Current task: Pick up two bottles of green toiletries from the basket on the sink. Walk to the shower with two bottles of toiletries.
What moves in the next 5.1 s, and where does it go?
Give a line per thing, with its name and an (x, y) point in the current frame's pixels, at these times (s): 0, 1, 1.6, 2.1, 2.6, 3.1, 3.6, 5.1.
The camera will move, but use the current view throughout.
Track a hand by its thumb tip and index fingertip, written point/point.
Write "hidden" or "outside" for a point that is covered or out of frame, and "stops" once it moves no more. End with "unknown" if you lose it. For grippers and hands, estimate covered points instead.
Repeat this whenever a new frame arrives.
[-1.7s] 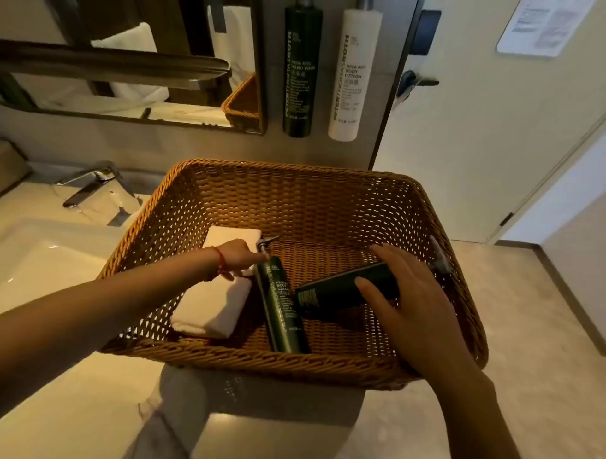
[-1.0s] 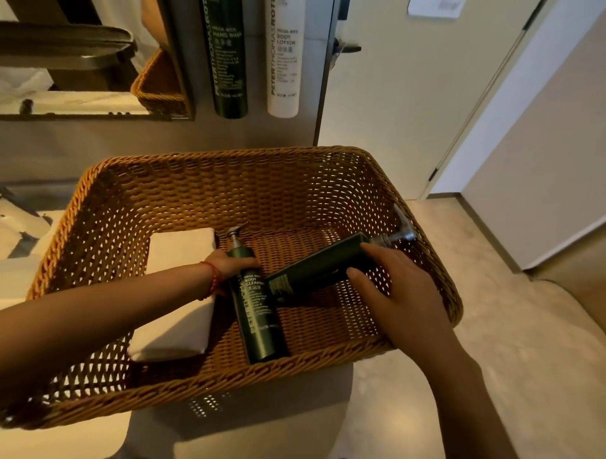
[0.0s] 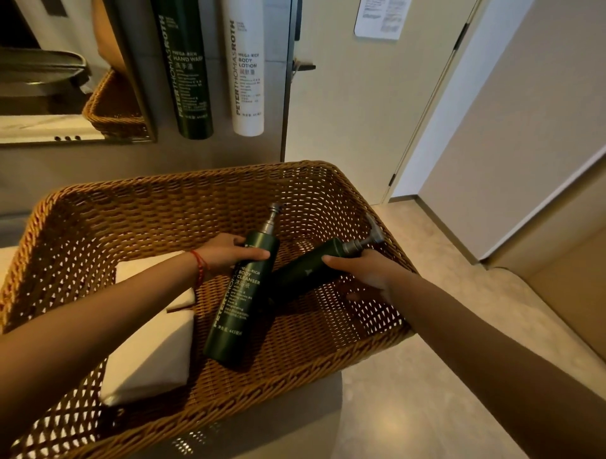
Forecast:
green body cleanser pump bottle: (242, 292) (262, 254) (302, 236) (453, 454) outside hidden hidden hidden
green shampoo pump bottle: (308, 270) (345, 226) (454, 236) (559, 378) outside hidden hidden hidden
left hand: (268, 257)/(262, 252) (283, 204)/(277, 208) (328, 147)/(316, 149) (449, 306)/(410, 278) outside unknown
right hand: (323, 260)/(340, 254) (369, 181)/(374, 181) (498, 131)/(475, 156) (596, 261)/(558, 276) outside unknown

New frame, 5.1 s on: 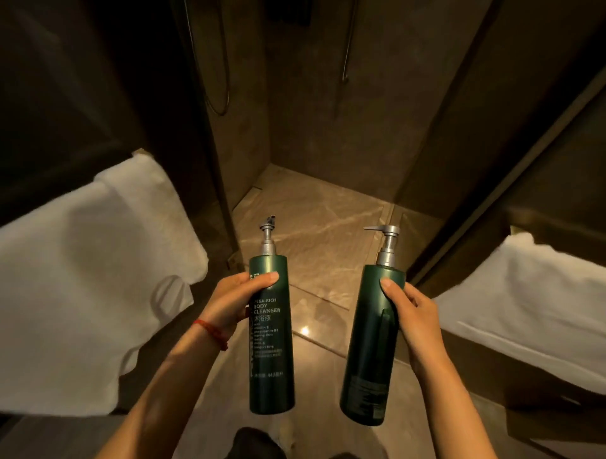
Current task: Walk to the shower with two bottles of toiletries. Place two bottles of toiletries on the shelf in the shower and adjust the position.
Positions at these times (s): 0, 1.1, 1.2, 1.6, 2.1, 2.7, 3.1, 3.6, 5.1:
green body cleanser pump bottle: (271, 327) (293, 100) (290, 89) (274, 58) (257, 47) (240, 28) outside outside outside
green shampoo pump bottle: (374, 338) (339, 92) (333, 79) (310, 47) (281, 32) (256, 7) outside outside outside
left hand: (280, 280)/(276, 281) (296, 80)/(294, 84) (293, 69)/(291, 74) (275, 39)/(272, 47) (245, 29)/(242, 35) (224, 5)/(221, 8) outside outside outside
right hand: (379, 280)/(374, 282) (340, 71)/(338, 73) (334, 59)/(333, 61) (307, 29)/(306, 31) (266, 18)/(266, 17) outside outside outside outside

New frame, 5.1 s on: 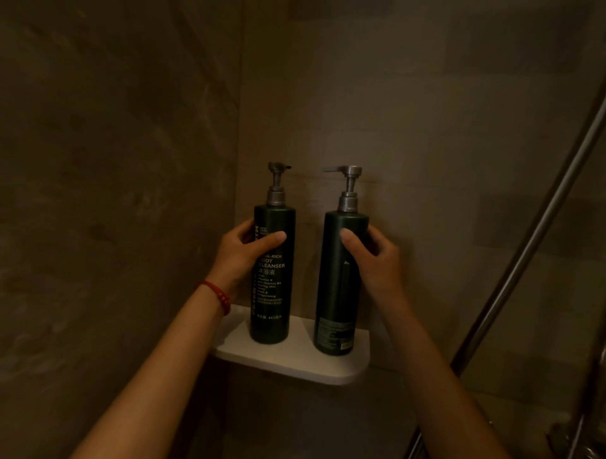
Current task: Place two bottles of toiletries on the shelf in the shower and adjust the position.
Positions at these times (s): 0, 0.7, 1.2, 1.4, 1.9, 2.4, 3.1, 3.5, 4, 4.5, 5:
green shampoo pump bottle: (341, 277) (341, 277) (343, 279) (340, 278) (341, 278) (340, 277) (331, 277) stops
left hand: (283, 237)/(279, 220) (277, 282)/(264, 257) (278, 287)/(262, 260) (277, 288)/(261, 260) (278, 299)/(262, 269) (274, 303)/(259, 271) (271, 306)/(256, 271) (266, 306)/(254, 272) (265, 305)/(255, 273) (267, 304)/(256, 271) (262, 297)/(249, 267)
right hand: (340, 232)/(343, 227) (337, 281)/(355, 256) (324, 296)/(354, 261) (334, 297)/(349, 266) (324, 312)/(353, 270) (320, 317)/(350, 283) (316, 317)/(342, 285) (311, 318)/(338, 286) (310, 316)/(339, 285) (311, 317)/(340, 287) (313, 320)/(344, 282)

